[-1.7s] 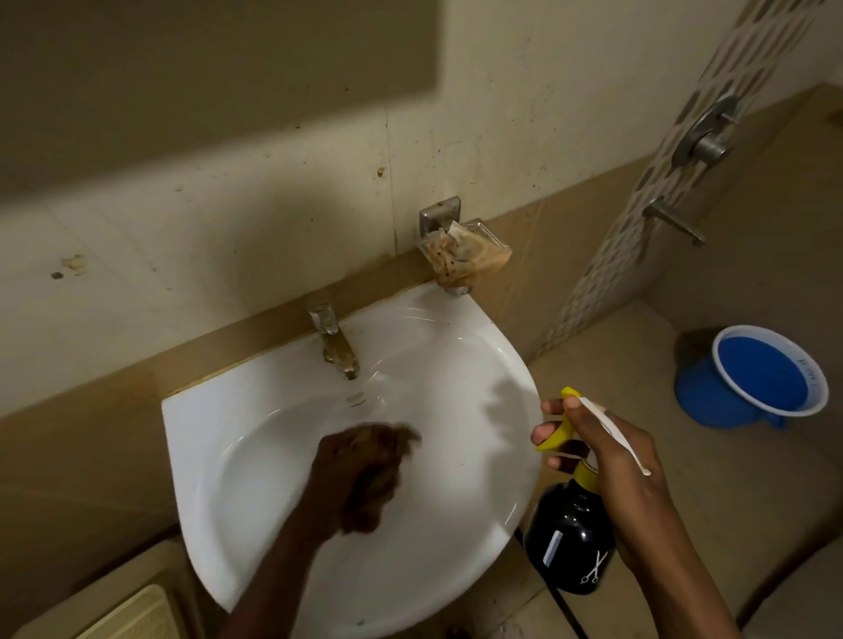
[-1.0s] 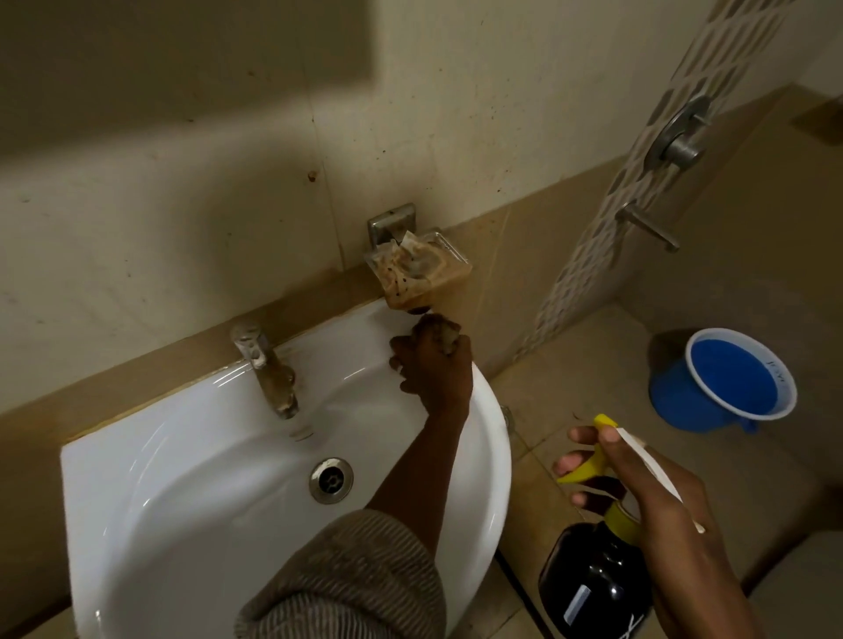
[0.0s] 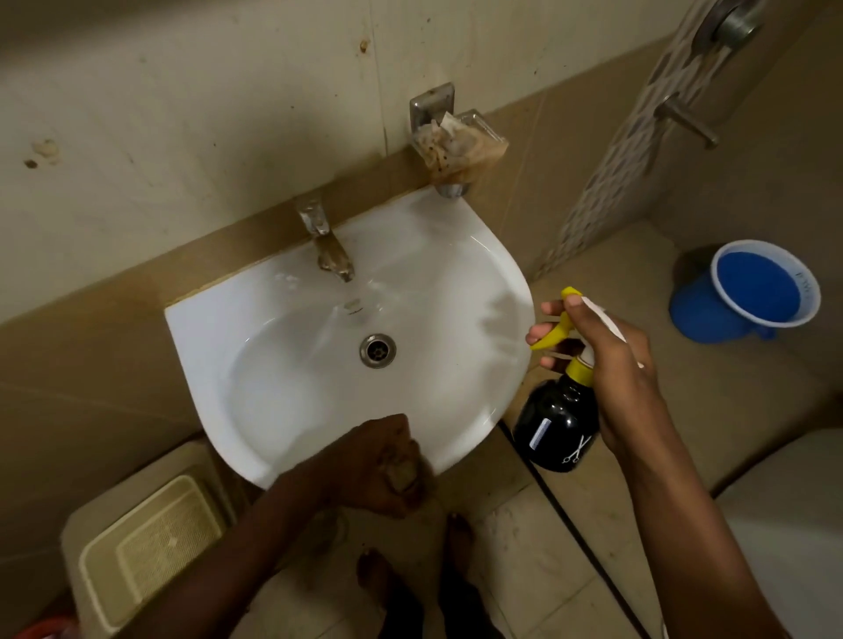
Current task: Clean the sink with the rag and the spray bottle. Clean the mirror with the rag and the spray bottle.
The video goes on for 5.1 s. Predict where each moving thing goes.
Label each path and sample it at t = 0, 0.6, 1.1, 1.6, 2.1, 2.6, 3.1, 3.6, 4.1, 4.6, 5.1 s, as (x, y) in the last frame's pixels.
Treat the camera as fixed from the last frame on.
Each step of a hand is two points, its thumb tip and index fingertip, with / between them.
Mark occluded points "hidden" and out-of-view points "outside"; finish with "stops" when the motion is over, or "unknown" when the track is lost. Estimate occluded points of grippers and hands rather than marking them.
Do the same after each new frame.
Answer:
brown striped rag: (406, 474) (433, 342) (382, 463) (177, 474) outside hidden hidden hidden hidden hidden hidden
black spray bottle with yellow trigger: (560, 412) (588, 423) (547, 417) (466, 434) outside hidden hidden hidden hidden hidden hidden
left hand: (404, 510)/(398, 459) (457, 346)/(454, 357) (378, 488)/(378, 466) (193, 495)/(183, 471) outside unknown
right hand: (571, 295)/(542, 310) (602, 304)/(571, 311) (547, 294)/(518, 310) (448, 298)/(419, 320) outside unknown

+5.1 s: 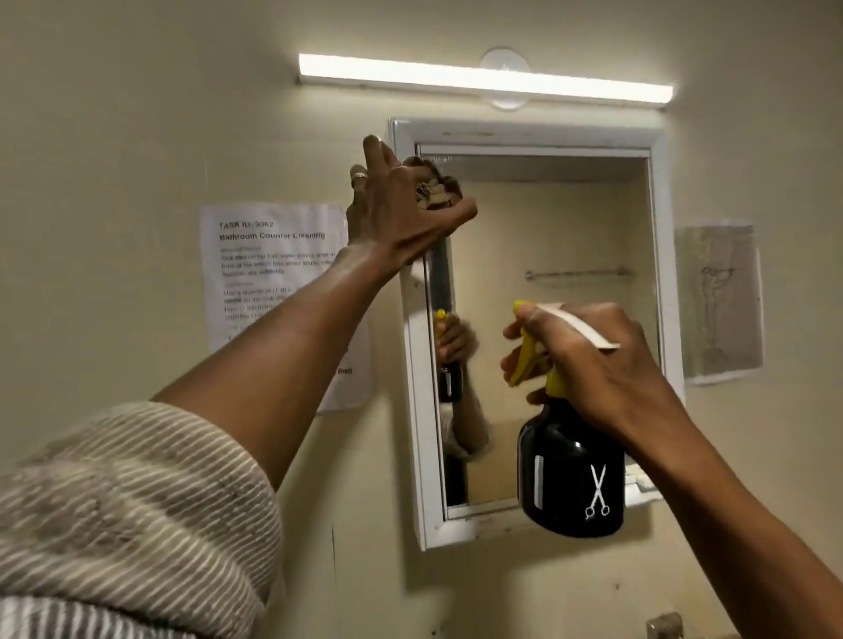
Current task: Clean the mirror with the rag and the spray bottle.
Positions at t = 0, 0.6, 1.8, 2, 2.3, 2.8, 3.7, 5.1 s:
brown striped rag: (431, 188) (445, 400) (398, 313) (403, 364) (421, 535) (359, 424) (404, 352) (412, 188)
black spray bottle with yellow trigger: (569, 455) (562, 485) (567, 503) (549, 504) (522, 520) (588, 472) (591, 468) (640, 436)
left hand: (472, 204)/(433, 198) (464, 401)/(448, 391) (414, 312)/(403, 308) (425, 376)/(419, 363) (449, 553)/(445, 531) (381, 363)/(382, 363) (421, 343)/(416, 330) (437, 196)/(410, 163)
right hand: (526, 301)/(509, 343) (517, 326)/(499, 363) (515, 336)/(493, 371) (502, 346)/(482, 380) (481, 363)/(461, 392) (550, 327)/(526, 364) (552, 305)/(522, 345) (598, 282)/(565, 323)

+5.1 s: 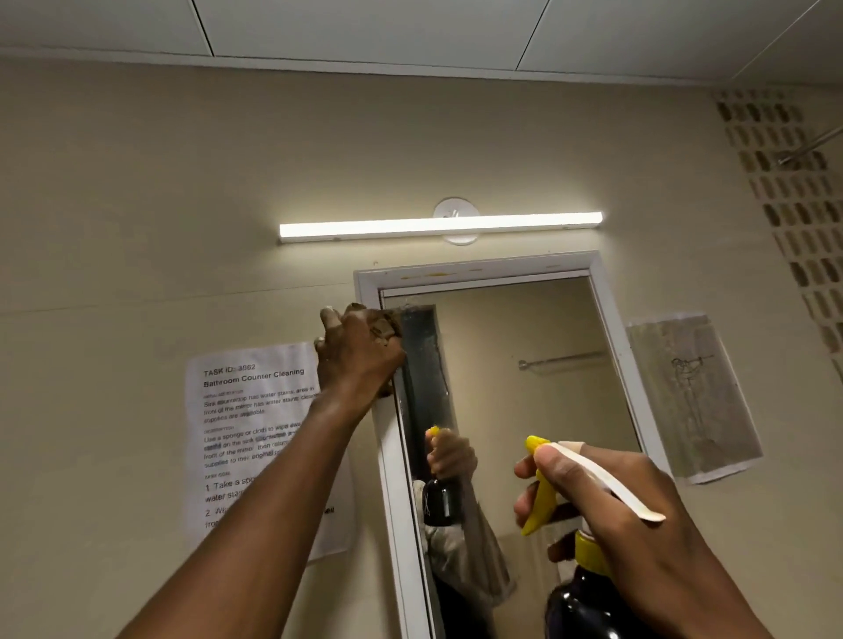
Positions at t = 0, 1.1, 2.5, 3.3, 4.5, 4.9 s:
brown striped rag: (378, 332) (358, 417) (509, 253) (547, 267) (448, 255) (550, 252)
black spray bottle with yellow trigger: (599, 606) (536, 463) (656, 386) (718, 365) (717, 383) (794, 400)
left hand: (401, 338)/(376, 310) (371, 381)/(361, 382) (544, 265)/(530, 242) (554, 268)/(539, 252) (474, 254)/(457, 249) (575, 263)/(559, 246)
right hand: (535, 434)/(514, 475) (479, 316)/(466, 353) (629, 272)/(612, 303) (653, 239)/(628, 274) (686, 261)/(667, 295) (740, 262)/(723, 299)

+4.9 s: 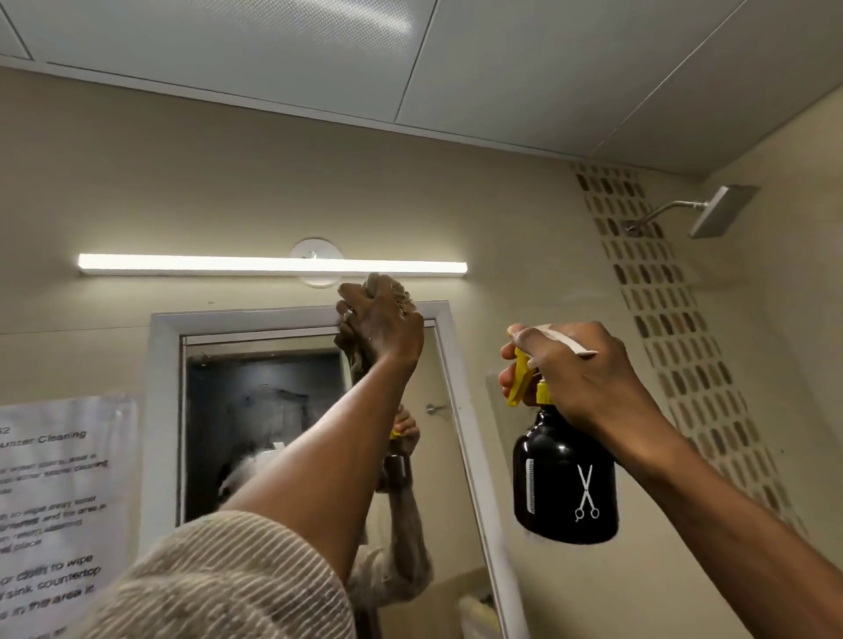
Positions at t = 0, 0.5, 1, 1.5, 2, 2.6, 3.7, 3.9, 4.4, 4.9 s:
brown striped rag: (389, 300) (456, 334) (427, 363) (402, 342) (453, 394) (494, 456) outside outside outside outside
black spray bottle with yellow trigger: (562, 468) (607, 487) (599, 505) (642, 600) outside outside outside outside outside outside
left hand: (414, 312)/(397, 294) (476, 356)/(474, 336) (439, 338)/(418, 333) (425, 336)/(409, 325) (470, 411)/(459, 391) (505, 493)/(507, 470) outside outside outside outside
right hand: (520, 323)/(508, 360) (551, 350)/(542, 388) (536, 374)/(529, 409) (546, 487)/(549, 505) (576, 591)/(583, 601) (587, 632)/outside (669, 631)/outside (694, 635)/outside outside outside

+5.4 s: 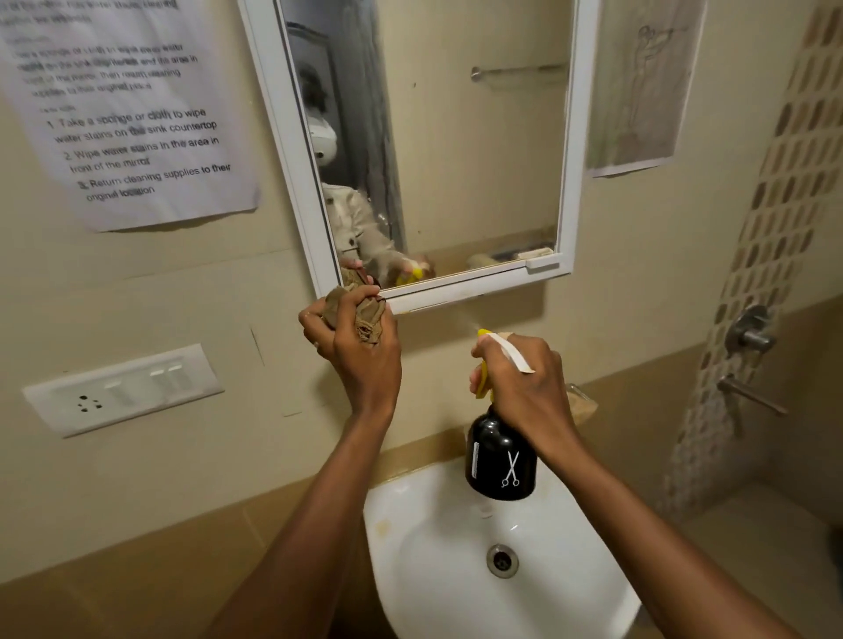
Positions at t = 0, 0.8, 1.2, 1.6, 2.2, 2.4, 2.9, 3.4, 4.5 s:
brown striped rag: (358, 316) (345, 330) (385, 307) (432, 302) (513, 290) (533, 285) (436, 321) (392, 317) (632, 274)
black spray bottle with yellow trigger: (499, 448) (594, 410) (558, 387) (577, 374) (632, 372) (649, 372) (617, 363) (578, 356) (747, 300)
left hand: (394, 312)/(382, 291) (367, 298)/(349, 300) (413, 285)/(397, 283) (464, 287)/(449, 279) (541, 284)/(530, 266) (560, 288)/(547, 266) (457, 302)/(439, 295) (418, 304)/(394, 295) (641, 279)/(630, 243)
right hand: (494, 338)/(483, 375) (574, 307)/(559, 329) (537, 291)/(524, 315) (561, 277)/(543, 300) (623, 272)/(604, 290) (643, 271)/(623, 286) (619, 259)/(590, 288) (582, 254)/(559, 269) (754, 225)/(725, 241)

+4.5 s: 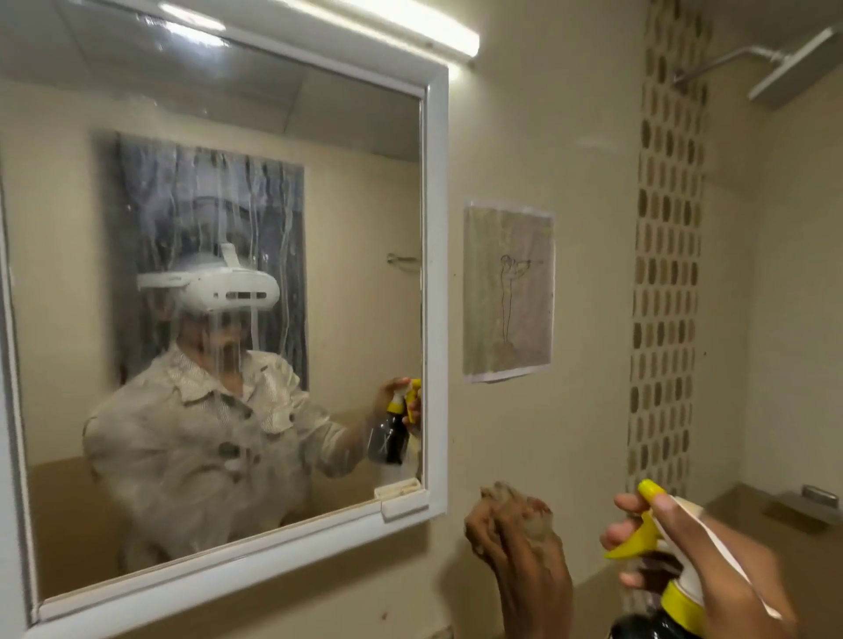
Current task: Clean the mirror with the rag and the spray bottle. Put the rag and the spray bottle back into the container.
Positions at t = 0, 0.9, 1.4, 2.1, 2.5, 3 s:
brown striped rag: (520, 520) (440, 485) outside hidden hidden hidden
black spray bottle with yellow trigger: (659, 622) outside outside hidden hidden hidden
left hand: (533, 525)/(513, 479) (485, 520)/(512, 484) outside/(440, 620) unknown
right hand: (640, 496)/(612, 516) (683, 527)/(631, 558) (565, 532)/(528, 567) outside outside unknown

